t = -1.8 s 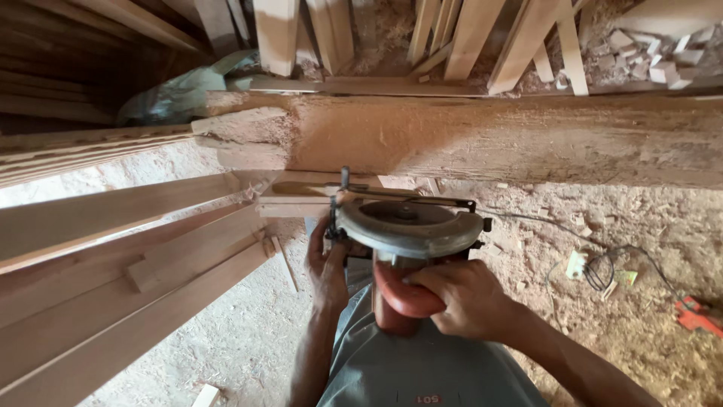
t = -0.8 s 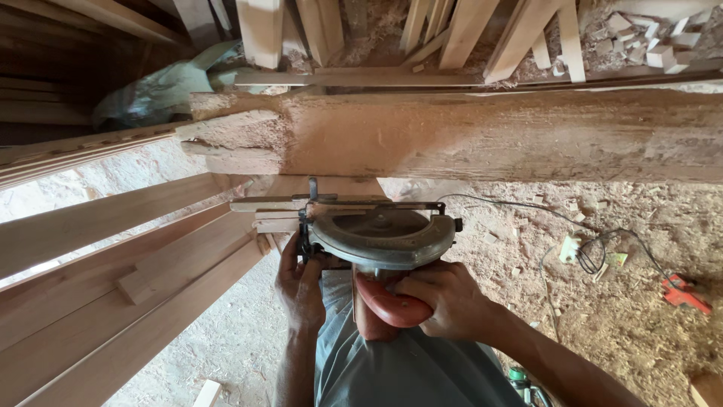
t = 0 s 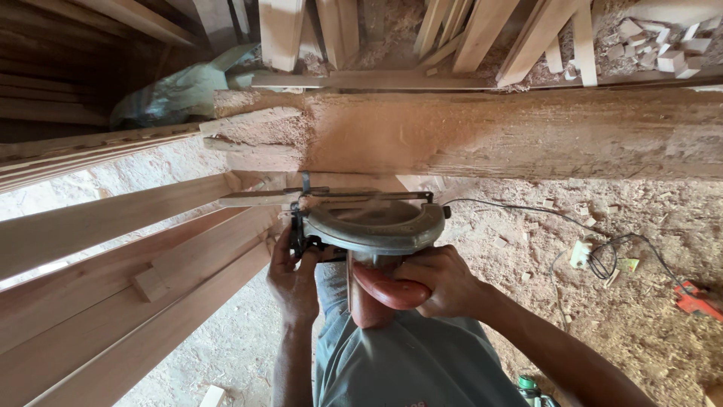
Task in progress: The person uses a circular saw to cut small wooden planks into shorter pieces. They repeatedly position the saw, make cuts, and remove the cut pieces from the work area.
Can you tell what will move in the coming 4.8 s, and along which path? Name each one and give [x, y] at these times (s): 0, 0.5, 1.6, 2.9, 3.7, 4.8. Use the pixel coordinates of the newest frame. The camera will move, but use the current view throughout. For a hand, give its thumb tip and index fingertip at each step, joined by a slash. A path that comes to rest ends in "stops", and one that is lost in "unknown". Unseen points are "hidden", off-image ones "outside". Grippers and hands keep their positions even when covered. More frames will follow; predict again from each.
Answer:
circular saw with red handle: [373, 240] [336, 244] [454, 277] [581, 295] [579, 300] [570, 280]
short wooden plank with slotted end: [339, 184] [339, 184] [339, 184] [419, 239] [387, 185] [350, 173]
left hand: [312, 252]/[295, 225] [275, 254]/[260, 226] [291, 218]/[288, 203] [377, 238]/[388, 204] [360, 181]/[374, 159] [315, 172]/[321, 158]
right hand: [407, 288]/[398, 278] [363, 296]/[347, 284] [437, 314]/[430, 306] [555, 321]/[556, 301] [559, 321]/[561, 302] [547, 303]/[542, 288]

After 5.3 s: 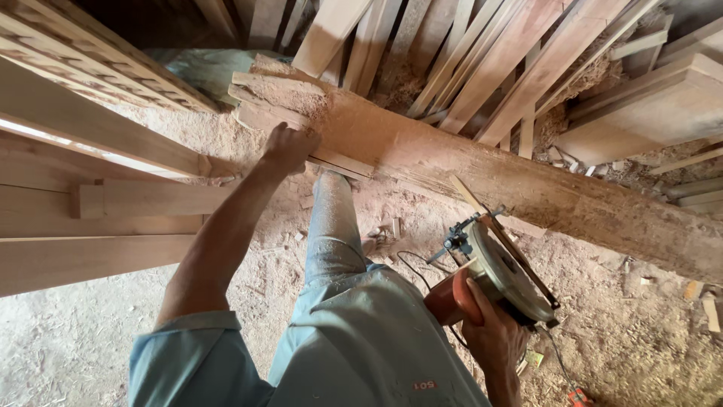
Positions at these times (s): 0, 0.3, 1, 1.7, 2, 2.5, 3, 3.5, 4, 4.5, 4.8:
circular saw with red handle: [491, 275] [463, 251] [392, 213] [376, 211] [367, 210] [354, 204] [345, 200] [335, 198] [324, 198] [316, 195] [312, 197]
left hand: [299, 158]/[311, 141] [300, 182]/[285, 159] [340, 206]/[332, 183] [327, 205]/[326, 184] [320, 205]/[318, 184] [305, 197]/[305, 178] [299, 190]/[300, 175] [286, 187]/[288, 173] [275, 190]/[276, 175] [269, 188]/[275, 173] [264, 188]/[267, 172]
right hand: [472, 306]/[471, 281] [461, 291]/[463, 261] [397, 252]/[393, 236] [374, 244]/[372, 234] [364, 244]/[359, 233] [347, 246]/[342, 228] [337, 238]/[333, 219] [330, 236]/[324, 218] [319, 236]/[313, 218] [311, 241]/[304, 220] [306, 244]/[301, 227]

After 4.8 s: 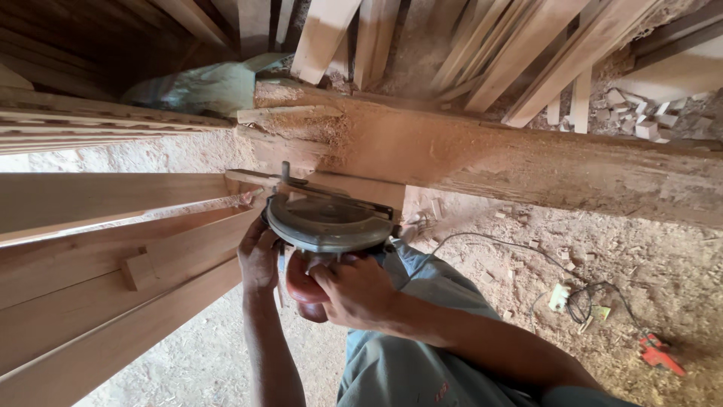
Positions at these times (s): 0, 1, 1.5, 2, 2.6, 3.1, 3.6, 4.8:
circular saw with red handle: [325, 232] [558, 254] [585, 293] [579, 292] [566, 279] [476, 252] [464, 247] [423, 239]
short wooden plank with slotted end: [352, 189] [358, 188] [399, 185] [384, 179] [371, 186] [369, 194] stops
left hand: [275, 229]/[274, 209] [317, 173]/[335, 146] [358, 180]/[365, 163] [341, 173]/[352, 155] [326, 180]/[333, 174] [414, 247]/[391, 219] [402, 248]/[390, 222] [365, 242]/[351, 220]
right hand: [328, 294]/[320, 277] [534, 300]/[532, 278] [550, 327]/[550, 313] [547, 322]/[548, 310] [542, 314]/[541, 301] [495, 306]/[488, 285] [492, 294]/[484, 280] [457, 286]/[454, 273]

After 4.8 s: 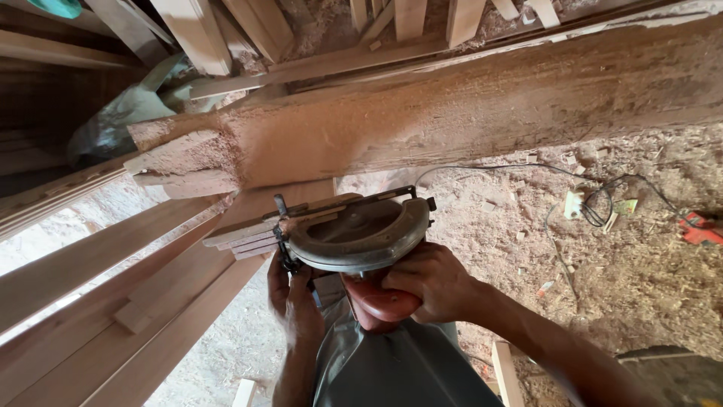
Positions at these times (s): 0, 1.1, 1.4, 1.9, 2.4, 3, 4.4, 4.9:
circular saw with red handle: [361, 249] [334, 256] [323, 265] [312, 275] [293, 281] [420, 271] [543, 278] [514, 281]
short wooden plank with slotted end: [271, 220] [271, 220] [271, 220] [271, 220] [271, 220] [271, 220] [305, 223] [310, 242]
left hand: [304, 269]/[287, 246] [280, 280]/[262, 259] [271, 288]/[253, 266] [262, 292]/[244, 269] [240, 297]/[224, 277] [307, 276]/[303, 252] [273, 232]/[269, 230] [324, 272]/[299, 252]
right hand: [402, 297]/[392, 288] [373, 303]/[360, 295] [364, 314]/[347, 307] [348, 326]/[327, 319] [320, 340]/[293, 330] [443, 324]/[429, 312] [523, 306]/[522, 287] [506, 308]/[501, 290]

